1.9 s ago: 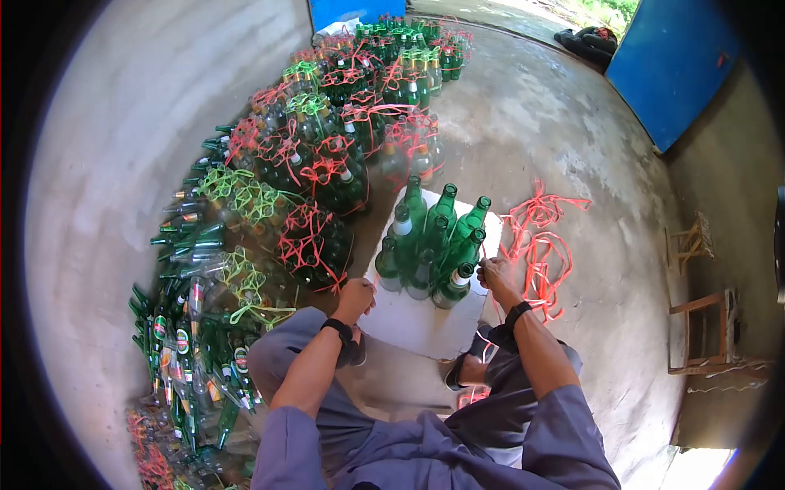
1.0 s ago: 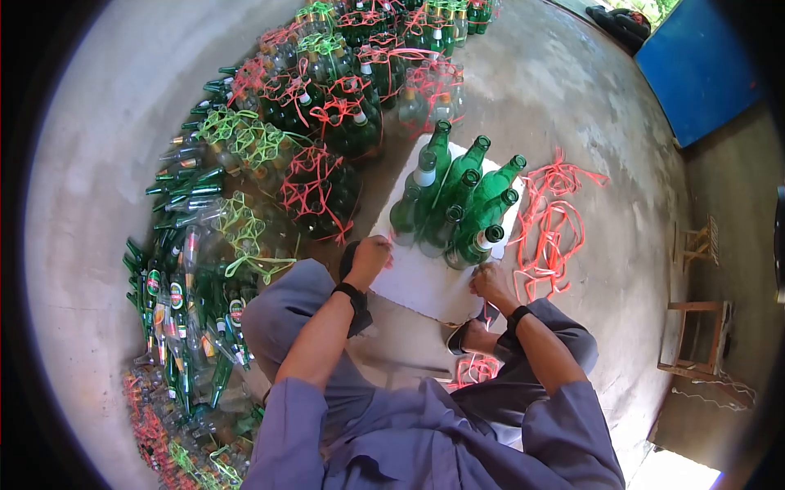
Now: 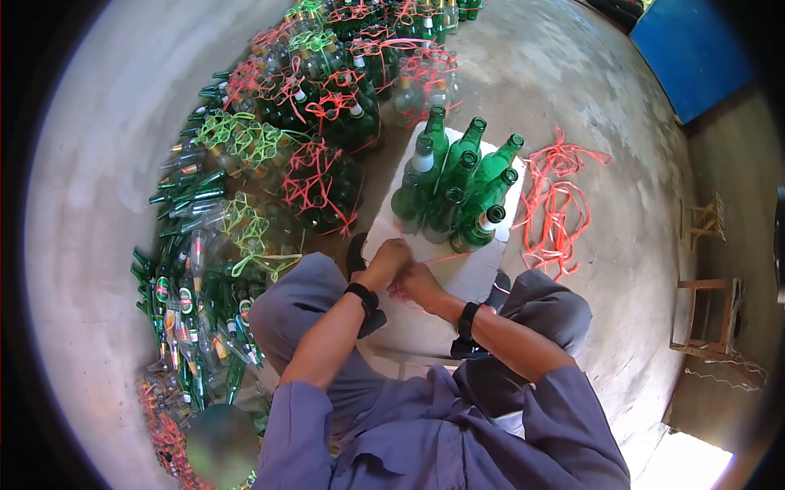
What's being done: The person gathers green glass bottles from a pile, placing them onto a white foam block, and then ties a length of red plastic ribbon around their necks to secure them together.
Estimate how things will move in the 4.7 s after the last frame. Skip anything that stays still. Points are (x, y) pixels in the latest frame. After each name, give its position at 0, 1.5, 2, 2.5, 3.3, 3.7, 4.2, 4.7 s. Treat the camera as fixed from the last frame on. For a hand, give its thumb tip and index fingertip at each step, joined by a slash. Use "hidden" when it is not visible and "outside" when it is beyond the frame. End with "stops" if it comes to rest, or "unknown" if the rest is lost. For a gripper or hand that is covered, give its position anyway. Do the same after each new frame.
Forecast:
red plastic ribbon: (435, 261) (401, 243) (396, 240) (404, 245) (410, 231) (412, 235) (420, 242) (408, 237)
left hand: (404, 255)/(405, 256) (392, 233)/(395, 235) (390, 236)/(390, 239) (397, 240)/(398, 244) (382, 205)/(383, 196) (387, 202)/(383, 197) (388, 206)/(388, 203) (385, 205)/(382, 218)
right hand: (391, 279)/(389, 283) (398, 252)/(391, 254) (396, 238)/(392, 238) (400, 251)/(409, 258) (396, 242)/(395, 229) (419, 248)/(412, 244) (422, 253)/(420, 247) (421, 256)/(424, 262)

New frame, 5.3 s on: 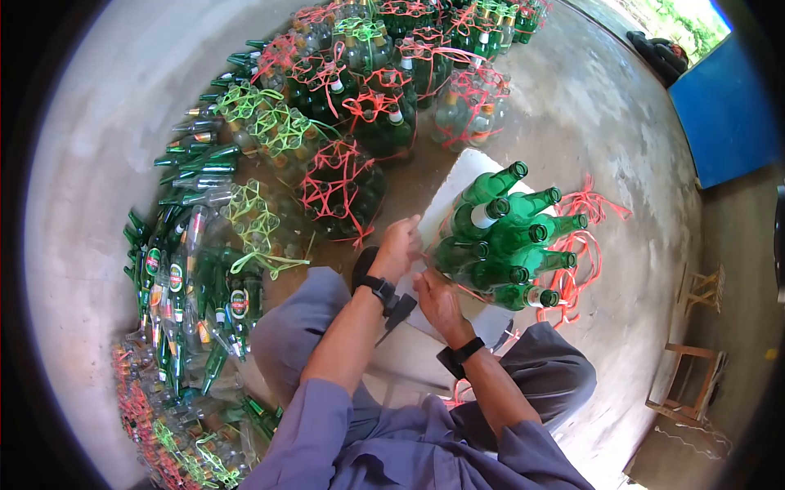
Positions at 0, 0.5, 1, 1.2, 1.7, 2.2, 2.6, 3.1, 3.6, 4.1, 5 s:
red plastic ribbon: (429, 267) (434, 271) (436, 275) (437, 274) (435, 278) (404, 280) (414, 274) (403, 245) (409, 238) (401, 248) (402, 244)
left hand: (417, 213)/(409, 227) (419, 214)/(412, 222) (420, 244)/(422, 235) (420, 261)/(422, 258) (418, 272)/(424, 268) (415, 277)/(423, 277) (418, 268)/(424, 273) (417, 267)/(419, 271) (419, 267)/(420, 277) (423, 269)/(422, 268) (412, 269)/(415, 271)
right hand: (415, 277)/(421, 285) (432, 278)/(435, 288) (426, 287)/(431, 294) (423, 290)/(429, 298) (417, 312)/(418, 316) (394, 241)/(401, 249) (385, 229)/(399, 238) (408, 273)/(412, 272) (409, 275)/(417, 270) (412, 274)/(417, 266) (411, 279)/(411, 268)

